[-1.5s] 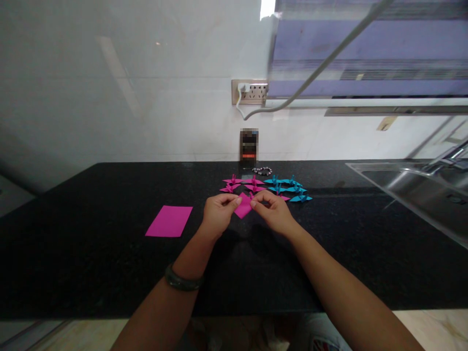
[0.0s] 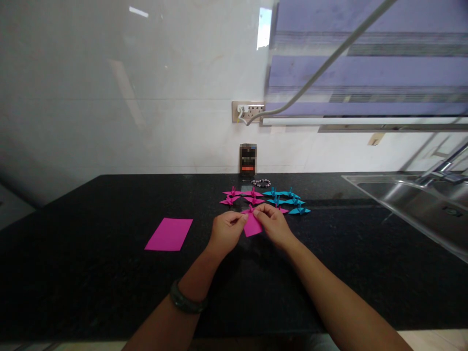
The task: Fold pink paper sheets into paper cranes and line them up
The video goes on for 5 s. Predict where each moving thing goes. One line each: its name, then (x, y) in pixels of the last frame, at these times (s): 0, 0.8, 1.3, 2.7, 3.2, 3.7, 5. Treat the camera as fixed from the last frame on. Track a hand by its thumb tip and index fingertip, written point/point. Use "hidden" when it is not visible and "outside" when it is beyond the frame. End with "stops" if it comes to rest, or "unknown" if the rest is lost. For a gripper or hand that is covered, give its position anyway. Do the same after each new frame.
folded pink paper: (252, 224) (250, 223) (252, 233) (248, 219) (246, 228) (243, 218) (254, 224)
left hand: (247, 217)/(249, 219) (246, 216)/(247, 217) (251, 223)/(251, 230) (244, 215)/(245, 216) (245, 215)/(246, 218) (237, 209)/(238, 213) (247, 217)/(251, 211)
right hand: (254, 212)/(255, 215) (255, 211)/(253, 217) (251, 217)/(254, 224) (248, 218)/(250, 223) (247, 221)/(250, 226) (243, 225)/(245, 233) (255, 212)/(251, 214)

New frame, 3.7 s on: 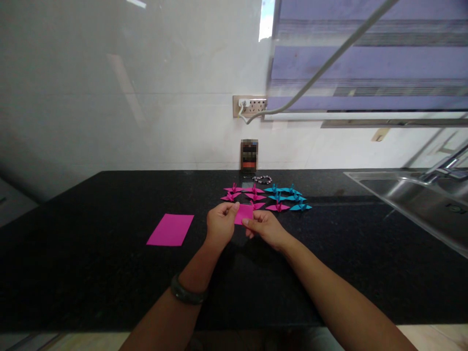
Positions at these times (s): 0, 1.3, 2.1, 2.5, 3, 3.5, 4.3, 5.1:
folded pink paper: (244, 214) (255, 219) (253, 223) (245, 224) (245, 222) (239, 222) (239, 227) (239, 227)
left hand: (238, 205)/(239, 209) (248, 213)/(253, 207) (247, 216)/(251, 211) (244, 217)/(245, 218) (245, 214)/(247, 218) (242, 213)/(244, 212) (244, 216)/(245, 217) (244, 213)/(245, 219)
right hand: (244, 221)/(246, 229) (256, 208)/(252, 210) (253, 210)/(252, 218) (250, 219)/(249, 207) (253, 214)/(249, 208) (255, 221)/(242, 213) (256, 226)/(242, 221) (248, 221)/(253, 225)

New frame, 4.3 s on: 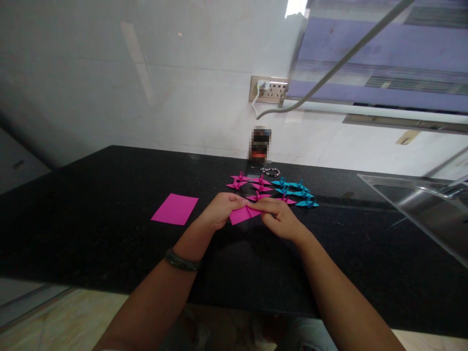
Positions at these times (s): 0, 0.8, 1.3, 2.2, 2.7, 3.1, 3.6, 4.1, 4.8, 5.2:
folded pink paper: (244, 214) (243, 214) (243, 215) (243, 218) (243, 218) (244, 216) (246, 220) (245, 208) (248, 198) (253, 205)
left hand: (250, 204)/(251, 205) (250, 201)/(250, 207) (251, 201)/(250, 208) (254, 206)/(249, 208) (253, 206)/(249, 208) (251, 202)/(251, 204) (250, 207)/(250, 209) (247, 198)/(244, 199) (249, 192)/(249, 202) (253, 203)/(252, 206)
right hand: (261, 215)/(247, 208) (253, 209)/(257, 214) (254, 209)/(259, 215) (253, 211)/(257, 215) (253, 211)/(259, 216) (254, 211)/(260, 215) (257, 212)/(256, 218) (254, 206)/(253, 205) (256, 209)/(249, 206) (260, 199)/(258, 195)

